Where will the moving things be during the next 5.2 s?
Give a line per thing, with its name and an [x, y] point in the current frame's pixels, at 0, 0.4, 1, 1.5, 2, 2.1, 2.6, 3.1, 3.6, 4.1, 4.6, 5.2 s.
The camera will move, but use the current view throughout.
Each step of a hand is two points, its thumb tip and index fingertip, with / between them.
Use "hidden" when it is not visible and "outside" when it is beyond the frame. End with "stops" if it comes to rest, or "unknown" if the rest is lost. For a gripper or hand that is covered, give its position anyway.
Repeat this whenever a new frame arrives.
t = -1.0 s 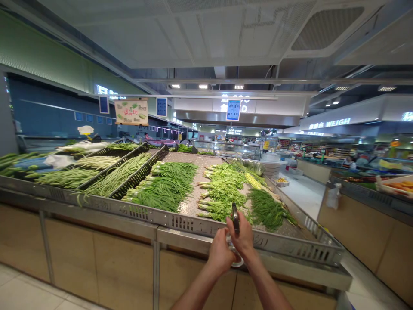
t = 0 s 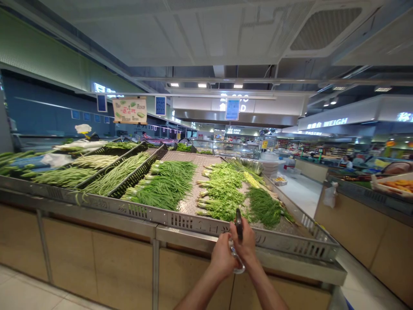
clear spray bottle with black nozzle: [237, 244] [235, 239] [235, 237] [237, 244] [234, 243] [234, 244] [234, 241] [234, 239] [234, 235] [232, 222] [234, 219] [234, 216]
left hand: [240, 266]/[235, 239] [239, 260]/[232, 234] [240, 258]/[232, 233] [241, 264]/[233, 239] [239, 265]/[231, 239] [239, 265]/[230, 239] [238, 263]/[231, 237] [238, 259]/[231, 235] [238, 255]/[231, 230] [235, 240]/[227, 218] [237, 237]/[230, 216] [237, 232]/[232, 213]
right hand: [232, 223]/[235, 220] [230, 217]/[233, 221] [229, 221]/[232, 214] [230, 224]/[233, 222] [228, 226]/[232, 220] [228, 226]/[232, 220] [229, 223]/[232, 220] [228, 220]/[231, 217] [230, 216]/[231, 215] [228, 205]/[229, 205] [230, 203]/[231, 203] [233, 200]/[233, 201]

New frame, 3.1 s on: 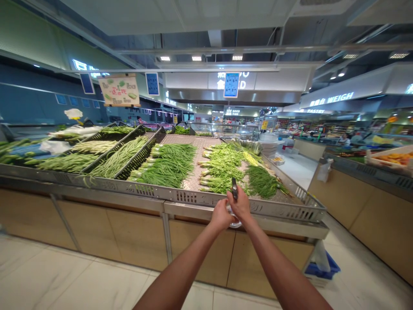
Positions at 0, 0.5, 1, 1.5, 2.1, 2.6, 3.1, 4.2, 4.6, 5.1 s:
clear spray bottle with black nozzle: [234, 206] [234, 203] [232, 193] [234, 190] [234, 187] [234, 186] [234, 189] [241, 190] stops
left hand: [237, 221]/[231, 203] [237, 218]/[231, 200] [235, 206]/[228, 190] [237, 204]/[230, 188] [237, 200]/[231, 185] [236, 199]/[231, 185] [237, 203]/[231, 187] [243, 204]/[237, 188] [240, 203]/[234, 186] [241, 202]/[234, 186]
right hand: [229, 191]/[231, 188] [230, 188]/[231, 187] [228, 178]/[229, 178] [230, 177]/[231, 177] [232, 173]/[232, 175] [231, 174]/[232, 172] [231, 176]/[232, 176] [239, 175]/[239, 178] [235, 175]/[236, 174] [235, 174]/[236, 175]

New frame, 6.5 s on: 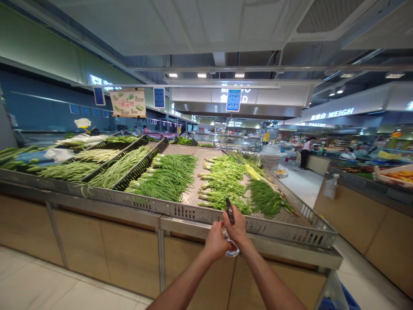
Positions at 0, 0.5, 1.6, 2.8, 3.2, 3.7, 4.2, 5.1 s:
clear spray bottle with black nozzle: [230, 230] [234, 231] [239, 236] [238, 221] [238, 218] [235, 218] [236, 217] [237, 209]
left hand: [235, 248]/[228, 227] [239, 251]/[232, 227] [241, 255]/[238, 232] [241, 238]/[236, 218] [240, 236]/[236, 216] [238, 234]/[232, 215] [239, 234]/[234, 215] [240, 227]/[233, 207]
right hand: [226, 212]/[226, 212] [230, 214]/[232, 209] [235, 218]/[238, 214] [234, 203]/[235, 203] [233, 201]/[235, 200] [230, 202]/[231, 199] [232, 200]/[234, 198] [233, 194]/[236, 192]

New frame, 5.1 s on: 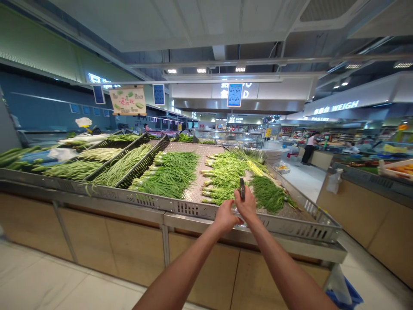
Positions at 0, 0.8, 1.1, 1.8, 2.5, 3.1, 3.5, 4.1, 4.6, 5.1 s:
clear spray bottle with black nozzle: [240, 205] [239, 203] [239, 202] [244, 202] [246, 204] [244, 205] [237, 207] [236, 211] [238, 223] [237, 223]
left hand: [243, 223]/[237, 203] [241, 220]/[236, 201] [241, 218]/[236, 199] [245, 220]/[240, 200] [248, 221]/[243, 202] [246, 223]/[240, 202] [241, 224]/[234, 205] [240, 227]/[233, 208] [242, 240]/[236, 219] [240, 240]/[234, 218]
right hand: [236, 190]/[239, 188] [234, 188]/[236, 186] [235, 186]/[236, 185] [240, 187]/[243, 185] [242, 188]/[246, 186] [239, 189]/[242, 188] [232, 190]/[235, 188] [231, 193]/[233, 194] [233, 205]/[235, 202] [233, 204]/[235, 203]

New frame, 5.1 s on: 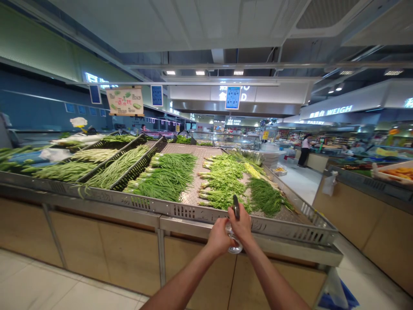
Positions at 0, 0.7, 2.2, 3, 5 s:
clear spray bottle with black nozzle: [234, 227] [241, 240] [250, 219] [249, 187] [266, 171]
left hand: [237, 245]/[232, 222] [243, 258]/[240, 233] [255, 233]/[249, 216] [252, 195]/[246, 185] unknown
right hand: [231, 208]/[233, 206] [236, 218]/[237, 216] [245, 203]/[246, 200] [247, 175]/[246, 174] [264, 166]/[261, 163]

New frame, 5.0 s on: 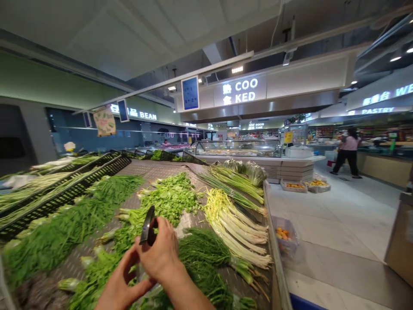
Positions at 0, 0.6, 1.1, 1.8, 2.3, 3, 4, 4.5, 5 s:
clear spray bottle with black nozzle: [146, 257] [118, 289] outside outside outside outside outside outside outside
right hand: [140, 241]/[151, 225] [121, 256]/[138, 242] [66, 274]/[98, 259] outside outside outside outside outside outside

